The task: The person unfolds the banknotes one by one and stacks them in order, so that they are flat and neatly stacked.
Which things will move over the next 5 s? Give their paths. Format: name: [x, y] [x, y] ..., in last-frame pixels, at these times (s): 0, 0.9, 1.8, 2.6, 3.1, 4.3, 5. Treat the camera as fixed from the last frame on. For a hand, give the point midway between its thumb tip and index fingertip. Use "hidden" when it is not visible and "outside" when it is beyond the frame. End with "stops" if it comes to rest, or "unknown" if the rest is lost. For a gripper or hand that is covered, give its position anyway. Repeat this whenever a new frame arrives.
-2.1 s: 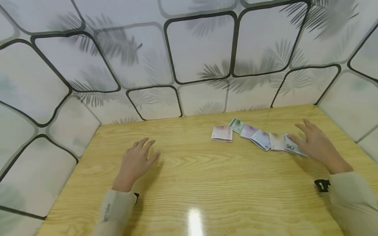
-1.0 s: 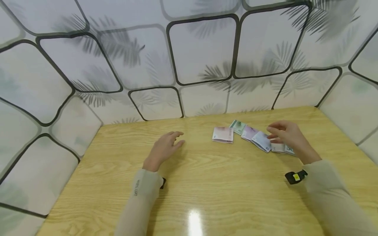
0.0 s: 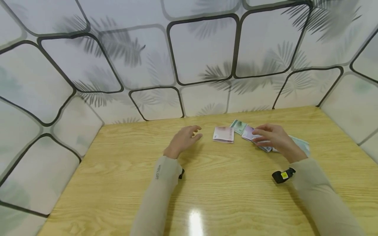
left hand: [202, 132] [207, 131] [218, 132] [222, 133] [222, 133] [209, 123] [204, 125]
right hand: [254, 129] [242, 130] [236, 132] stops

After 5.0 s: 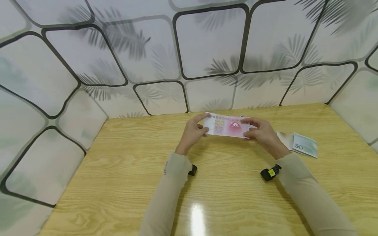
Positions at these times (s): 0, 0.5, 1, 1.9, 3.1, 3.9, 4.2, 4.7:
pink 100 banknote: [226, 126] [225, 127] [224, 128] [221, 135] [216, 145] [214, 151] [212, 149] [208, 152]
left hand: [209, 121] [208, 126] [206, 127] [202, 134] [196, 145] [193, 151] [191, 153] [188, 153]
right hand: [242, 128] [241, 128] [239, 128] [238, 135] [234, 145] [232, 148] [231, 147] [229, 150]

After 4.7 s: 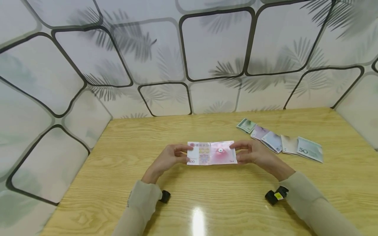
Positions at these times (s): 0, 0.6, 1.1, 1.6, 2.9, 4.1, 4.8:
left hand: [191, 154] [190, 155] [187, 156] [189, 148] [236, 138] [274, 142] [284, 142]
right hand: [232, 152] [231, 155] [230, 157] [240, 149] [292, 136] [339, 139] [335, 143]

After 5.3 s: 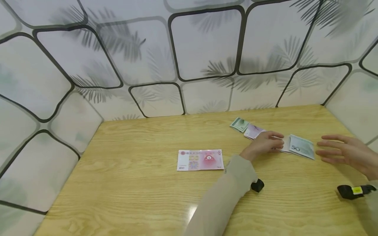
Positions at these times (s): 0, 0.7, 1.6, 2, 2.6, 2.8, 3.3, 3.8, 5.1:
teal 50 banknote: [302, 147] [301, 147] [304, 156] [304, 152] [299, 147] [295, 145] [289, 143] [276, 142] [255, 139]
left hand: [284, 140] [287, 142] [294, 149] [295, 148] [288, 142] [285, 139] [278, 138] [260, 135] [234, 133]
right hand: [322, 140] [318, 140] [312, 144] [308, 142] [297, 139] [295, 138] [291, 136] [290, 133] [276, 135]

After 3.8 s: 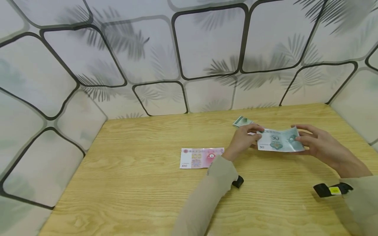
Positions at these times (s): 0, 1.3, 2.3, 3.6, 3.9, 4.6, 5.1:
teal 50 banknote: [279, 140] [258, 138] [244, 137] [218, 141] [212, 142] [205, 149] [204, 152]
left hand: [263, 133] [237, 131] [225, 131] [200, 137] [194, 139] [186, 145] [185, 147]
right hand: [293, 132] [279, 133] [266, 134] [239, 137] [233, 136] [225, 141] [223, 143]

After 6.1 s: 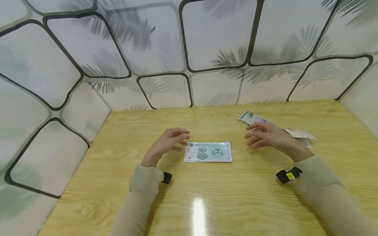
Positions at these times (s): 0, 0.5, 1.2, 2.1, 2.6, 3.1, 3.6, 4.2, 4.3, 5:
left hand: [188, 134] [204, 131] [224, 126] [251, 126] [269, 127] [278, 129] [283, 130] [287, 134] [287, 133] [290, 134]
right hand: [248, 131] [275, 120] [295, 119] [306, 122] [313, 124] [311, 124] [308, 127] [306, 131] [304, 132] [303, 128]

